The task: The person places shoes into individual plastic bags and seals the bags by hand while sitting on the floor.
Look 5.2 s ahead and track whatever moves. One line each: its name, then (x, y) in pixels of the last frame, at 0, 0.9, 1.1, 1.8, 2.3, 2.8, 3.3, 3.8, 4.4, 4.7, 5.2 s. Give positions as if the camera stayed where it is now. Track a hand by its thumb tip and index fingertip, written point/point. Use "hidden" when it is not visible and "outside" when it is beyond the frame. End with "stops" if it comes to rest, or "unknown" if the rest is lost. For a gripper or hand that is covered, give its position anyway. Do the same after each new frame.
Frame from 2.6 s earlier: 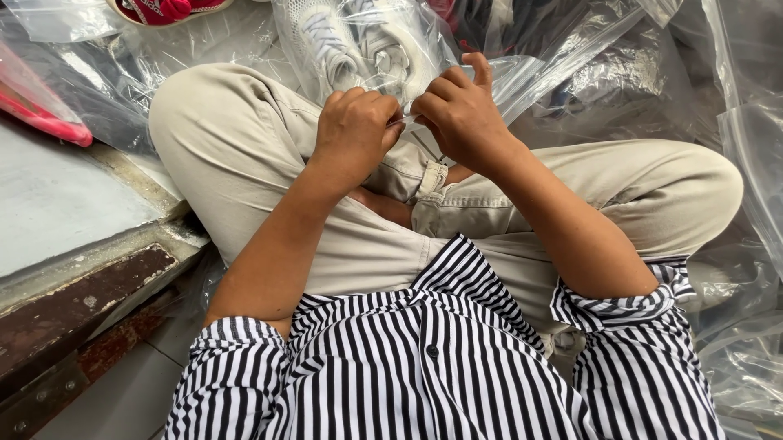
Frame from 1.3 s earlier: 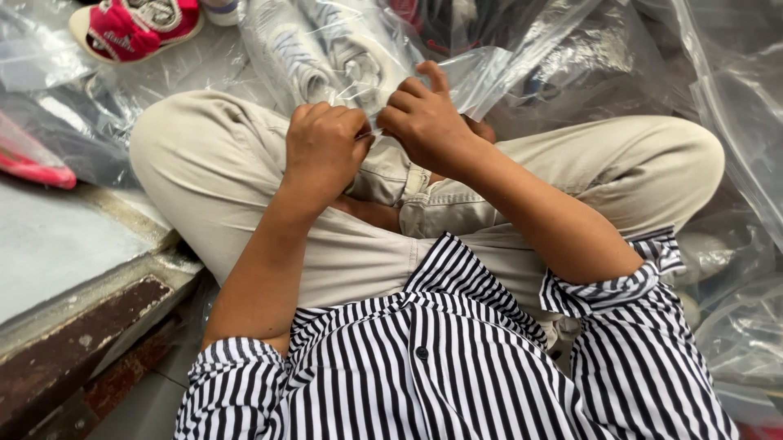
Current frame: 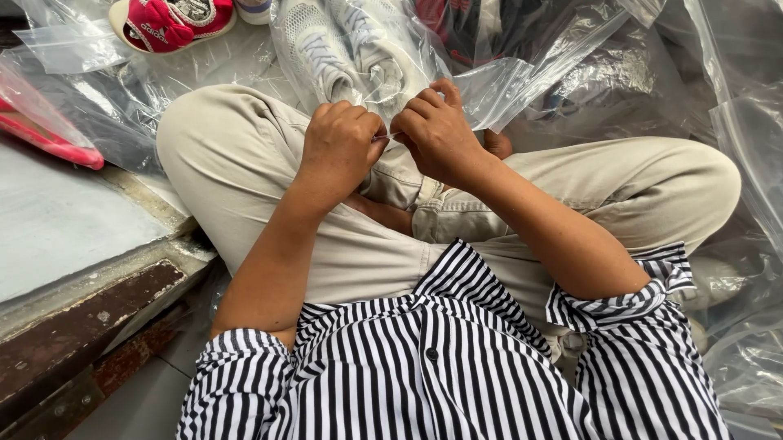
right hand: (402, 123)/(400, 130) (396, 118)/(395, 120) (393, 119)/(398, 122) (391, 121)/(391, 127) (387, 120)/(390, 125) (389, 119)/(392, 128) stops

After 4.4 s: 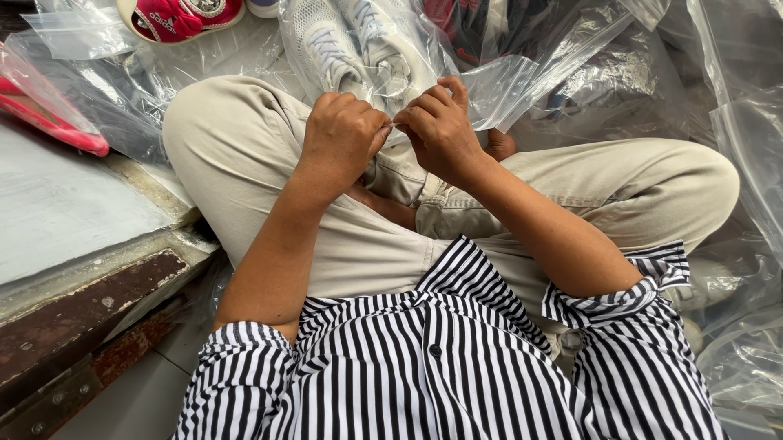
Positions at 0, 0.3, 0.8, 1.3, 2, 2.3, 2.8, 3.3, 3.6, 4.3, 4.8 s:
left hand: (388, 126)/(379, 126) (389, 123)/(379, 127) (376, 134)/(365, 125) (376, 138)/(369, 132) (372, 136)/(359, 131) (374, 136)/(362, 133) (377, 134)/(365, 128) (374, 131)/(362, 129) (375, 132)/(364, 125) (364, 129)/(354, 128) (375, 137)/(360, 130)
right hand: (397, 113)/(398, 121) (399, 113)/(400, 123) (400, 116)/(399, 121) (387, 121)/(386, 128) (396, 118)/(389, 122) (382, 122)/(382, 128) (390, 117)/(388, 128) (389, 117)/(389, 125) (391, 116)/(392, 125) (375, 128)/(384, 125) (384, 118)/(381, 127)

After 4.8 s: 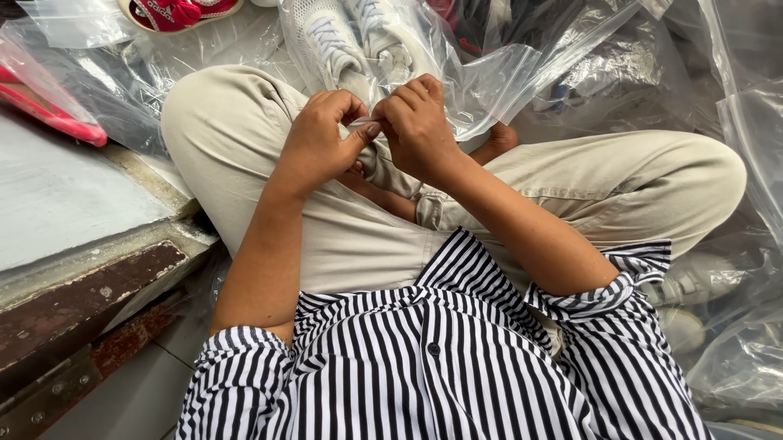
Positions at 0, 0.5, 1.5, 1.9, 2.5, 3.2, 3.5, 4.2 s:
clear zip bag with white sneakers: (363, 46) (370, 45) (361, 34) (360, 29) (342, 58) outside outside outside
left hand: (377, 128)/(361, 122) (355, 98)/(346, 106) (264, 50)/(272, 64) (211, 70)/(228, 93) (343, 103)/(252, 49) outside unknown
right hand: (386, 109)/(383, 118) (368, 101)/(379, 109) (480, 83)/(505, 78) (511, 87)/(548, 103) (395, 111)/(402, 106) outside outside outside

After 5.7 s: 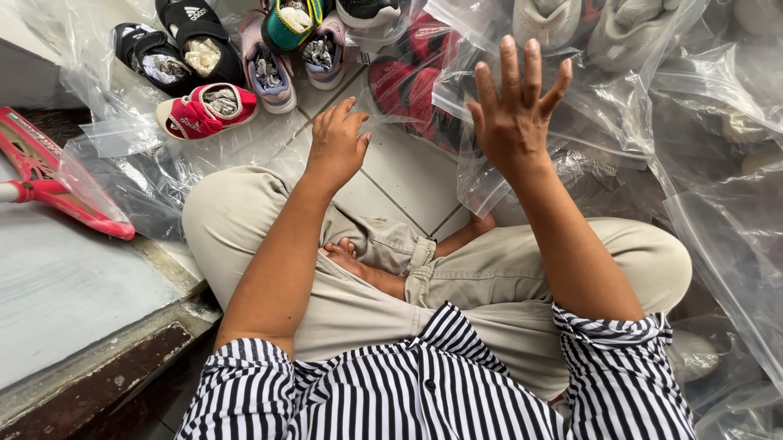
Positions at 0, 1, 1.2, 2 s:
clear zip bag with white sneakers: (585, 37) (596, 13) (603, 7) (592, 32)
left hand: (366, 136)/(366, 119) (488, 120)/(488, 69) (454, 136)/(463, 97) (323, 162)/(324, 145)
right hand: (469, 100)/(479, 71) (535, 69)/outside (551, 59)/outside (457, 141)/(471, 88)

